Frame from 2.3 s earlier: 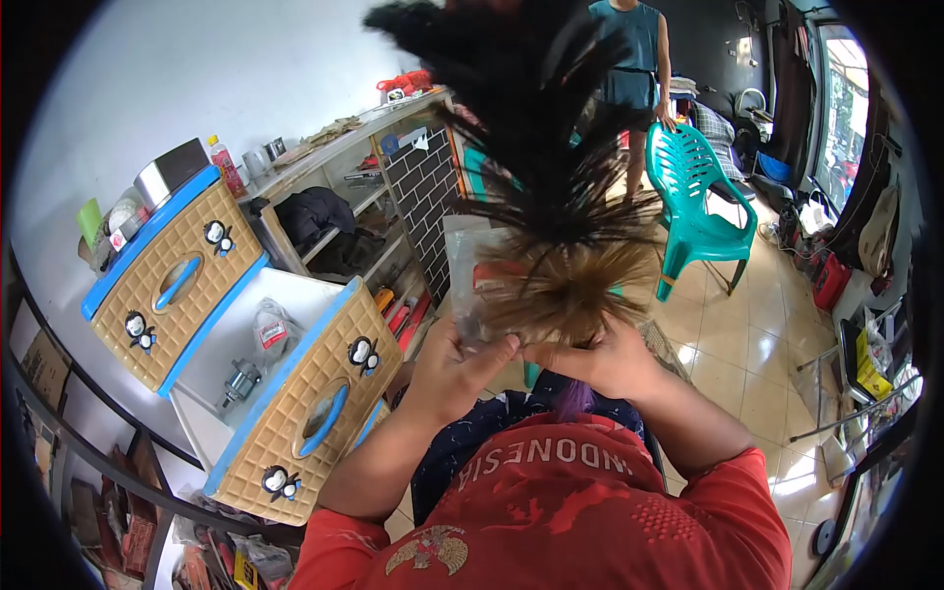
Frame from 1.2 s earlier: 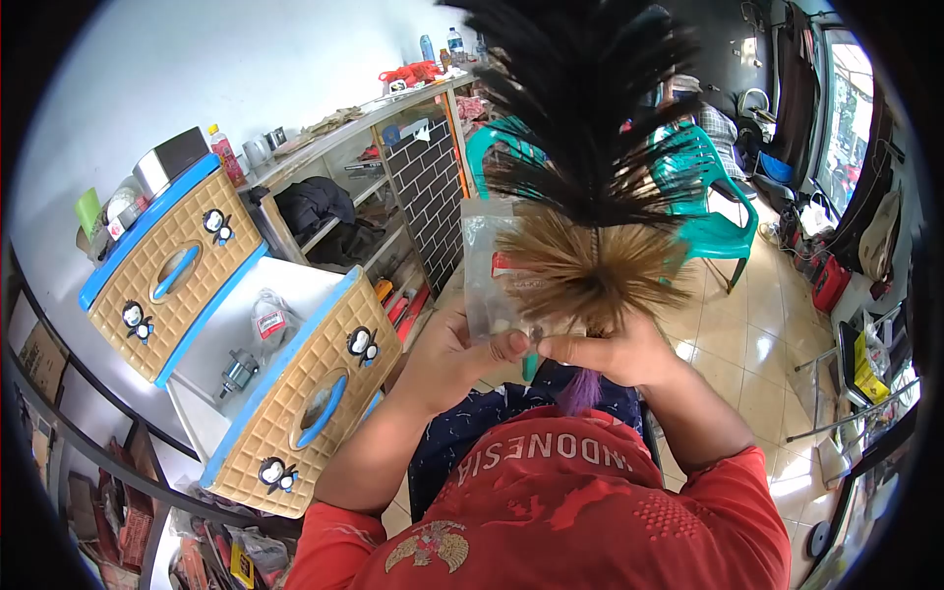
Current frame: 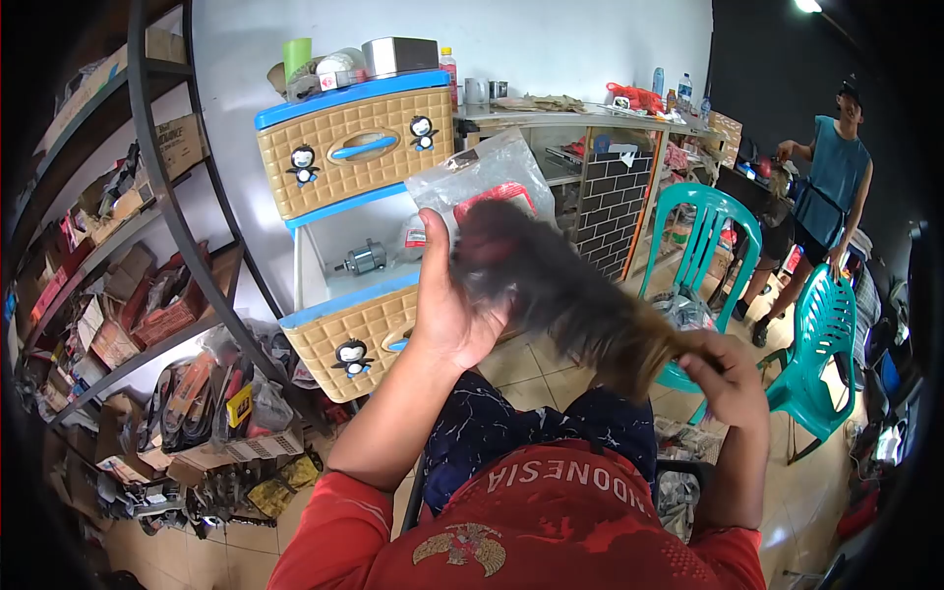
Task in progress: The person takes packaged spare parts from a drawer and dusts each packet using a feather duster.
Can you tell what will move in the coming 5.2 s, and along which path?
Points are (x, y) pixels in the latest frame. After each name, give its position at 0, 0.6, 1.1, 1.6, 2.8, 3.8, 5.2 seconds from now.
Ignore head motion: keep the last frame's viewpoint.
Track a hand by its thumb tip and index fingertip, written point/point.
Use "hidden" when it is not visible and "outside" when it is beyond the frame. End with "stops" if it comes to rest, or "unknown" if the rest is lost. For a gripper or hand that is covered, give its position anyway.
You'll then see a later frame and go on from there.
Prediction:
black and brown feather duster: (578, 307) (593, 273) (594, 285) (677, 260) (678, 327) (687, 205) (706, 266)
clear packet of white rollers: (487, 206) (488, 217) (502, 218) (569, 234) (629, 225) (552, 276) (604, 246)
left hand: (418, 215)/(513, 208) (485, 234)/(530, 223) (476, 240)/(519, 222) (533, 226)/(569, 218) (563, 228)/(614, 231) (488, 252)/(552, 249) (563, 233)/(594, 227)
right hand: (686, 358)/(677, 344) (698, 345)/(691, 330) (700, 362)/(690, 347) (740, 371)/(739, 352) (755, 410)/(761, 390) (746, 319)/(743, 294) (761, 390)/(767, 372)

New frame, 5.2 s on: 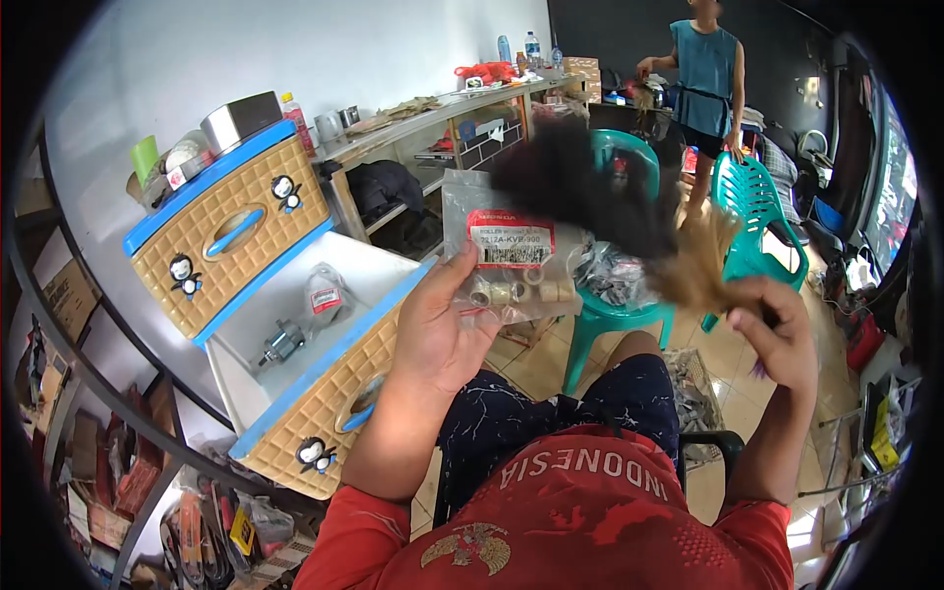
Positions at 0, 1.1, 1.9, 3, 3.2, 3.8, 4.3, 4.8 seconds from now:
black and brown feather duster: (627, 218) (617, 257) (719, 179) (609, 195) (588, 240) (577, 264) (572, 292) (571, 292)
clear packet of white rollers: (513, 246) (509, 255) (646, 285) (555, 282) (503, 271) (495, 262) (515, 243) (518, 243)
left hand: (463, 251)/(493, 230) (479, 252)/(486, 212) (593, 309)/(591, 277) (501, 246)/(574, 236) (427, 235)/(523, 210) (412, 238)/(499, 203) (427, 236)/(519, 208) (413, 238)/(513, 206)
right hand: (734, 315)/(732, 296) (733, 320)/(735, 306) (682, 291)/(687, 297) (690, 320)/(682, 317) (692, 316)/(686, 300) (685, 333)/(681, 328) (688, 343)/(680, 333) (690, 346)/(678, 333)

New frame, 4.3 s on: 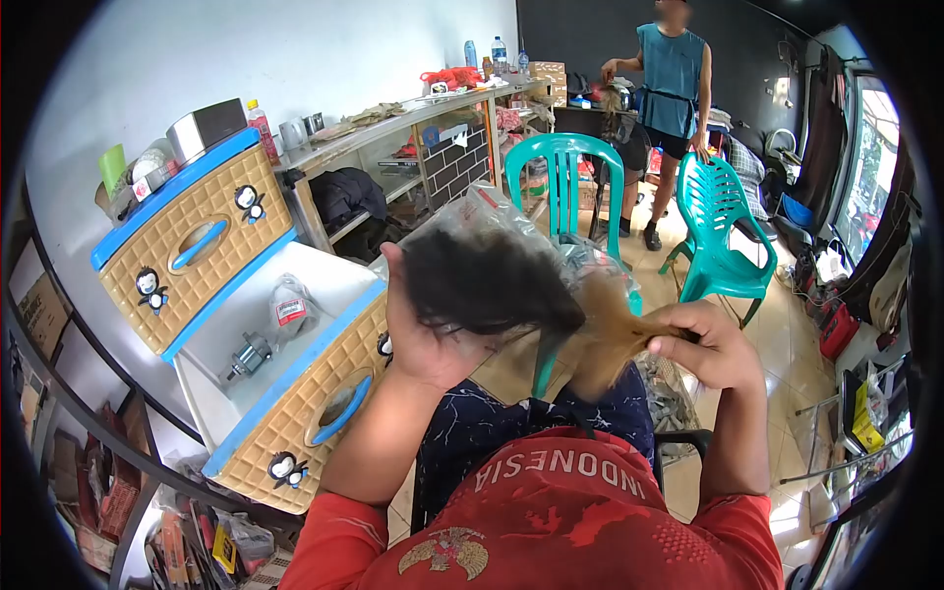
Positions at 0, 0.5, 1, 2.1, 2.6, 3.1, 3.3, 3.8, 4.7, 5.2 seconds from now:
black and brown feather duster: (534, 298) (533, 298) (541, 284) (619, 183) (462, 285) (555, 243) (571, 249) (590, 245) (455, 310) hidden
clear packet of white rollers: (475, 251) (478, 251) (475, 266) (492, 278) (508, 306) (545, 288) (559, 281) (569, 289) stops
small clear barcode packets of parts: hidden hidden hidden hidden hidden hidden hidden hidden (332, 313) (342, 329)
left hand: (385, 247)/(478, 216) (371, 249)/(471, 214) (385, 246)/(478, 217) (408, 250)/(502, 229) (468, 267)/(520, 278) (524, 360)/(509, 356) (521, 360)/(509, 352) (516, 363)/(503, 351) (248, 366)/(286, 354) (338, 340)/(331, 304)
right hand: (655, 344)/(646, 334) (656, 347)/(644, 334) (664, 344)/(650, 328) (617, 334)/(621, 296) (523, 343)/(519, 315) (560, 280)/(562, 276) (570, 280)/(574, 279) (590, 288)/(602, 285) (477, 337)/(484, 341) (430, 347)/(436, 351)

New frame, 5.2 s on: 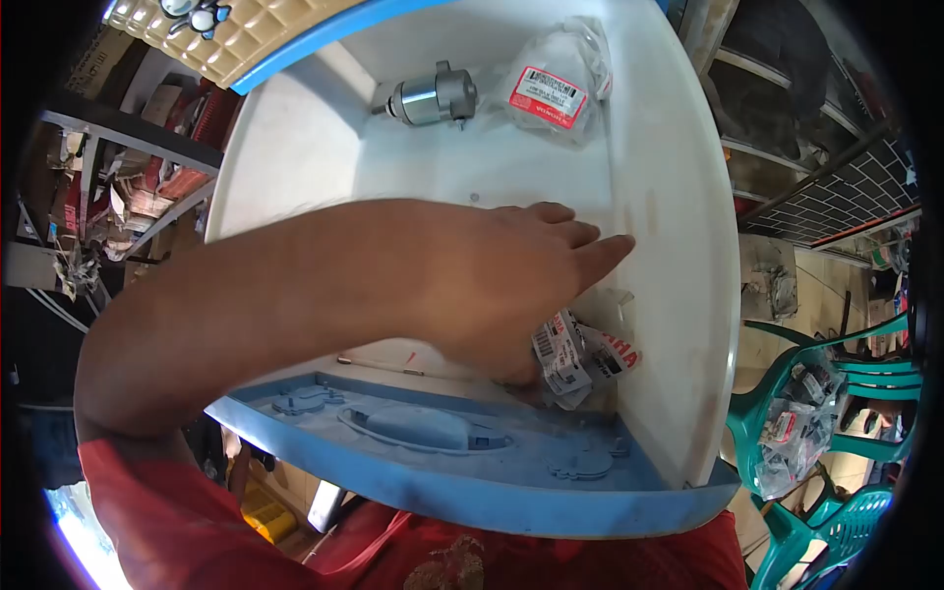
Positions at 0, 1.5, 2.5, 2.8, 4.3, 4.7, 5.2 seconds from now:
red-labelled packet with dark part: (575, 366) hidden outside outside hidden hidden hidden
small clear barcode packets of parts: (561, 347) hidden outside outside outside outside outside
right hand: (668, 301)/(667, 312) (767, 457)/(765, 448) outside unknown

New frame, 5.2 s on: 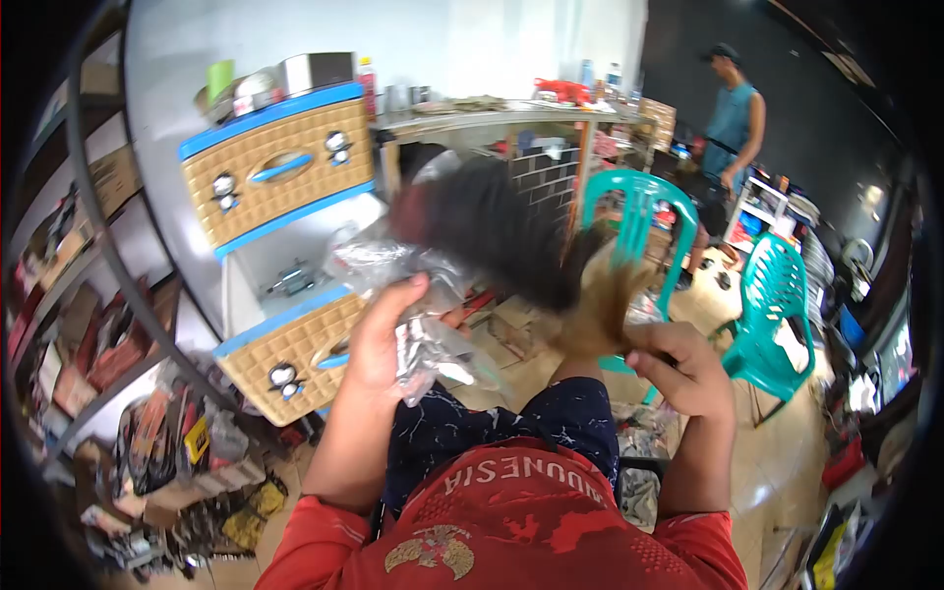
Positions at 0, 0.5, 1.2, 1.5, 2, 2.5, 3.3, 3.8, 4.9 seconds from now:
black and brown feather duster: (538, 258) (501, 266) (563, 243) (598, 251) (703, 241) (629, 294) (579, 263) (617, 249) (645, 366)
red-labelled packet with dark part: (401, 248) (360, 279) (454, 270) (498, 260) (548, 251) (527, 253) (437, 241) (398, 256) (542, 230)
small clear barcode packets of parts: (435, 357) (421, 381) (457, 372) (490, 357) (530, 345) (531, 324) (461, 349) (430, 358) (503, 349)
left hand: (412, 276)/(437, 286) (373, 315)/(399, 301) (428, 297)/(458, 300) (481, 283)/(508, 294) (533, 291)/(556, 284) (523, 307)/(534, 283) (440, 304)/(448, 288) (389, 306)/(403, 296) (509, 301)/(506, 284)
right hand: (643, 349)/(630, 329) (616, 342)/(602, 328) (653, 327)/(647, 305) (673, 355)/(669, 337) (729, 357)/(729, 356) (697, 380)/(698, 374) (680, 337)/(681, 332) (669, 330)/(664, 316) (721, 425)/(722, 410)

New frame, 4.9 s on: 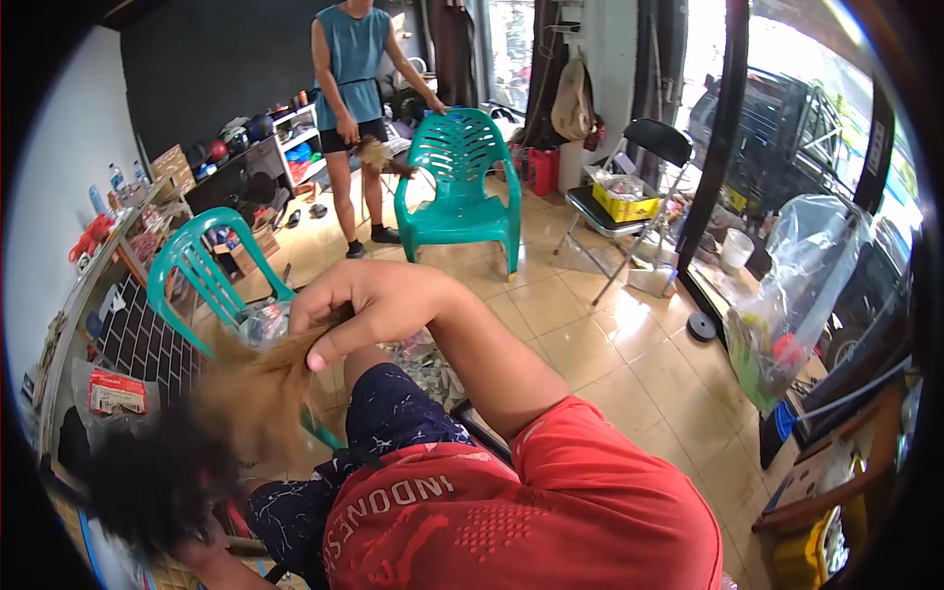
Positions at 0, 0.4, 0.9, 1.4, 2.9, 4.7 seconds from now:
black and brown feather duster: (214, 435) (201, 408) (215, 419) (236, 453) (135, 382) (203, 455)
red-labelled packet with dark part: (121, 420) (124, 394) (124, 398) (108, 475) (120, 526) (118, 435)
small clear barcode packets of parts: (203, 523) (202, 501) (204, 512) (208, 567) (208, 566) (221, 556)
left hand: (170, 489)/(158, 480) (140, 465)/(158, 462) (139, 476)/(150, 466) (140, 527)/(136, 496) (151, 554)/(143, 525) (143, 510)/(144, 480)
right hand: (316, 368)/(309, 354) (320, 359)/(317, 338) (319, 342)/(313, 320) (275, 357)/(266, 335) (236, 353)/(227, 346) (276, 356)/(270, 340)

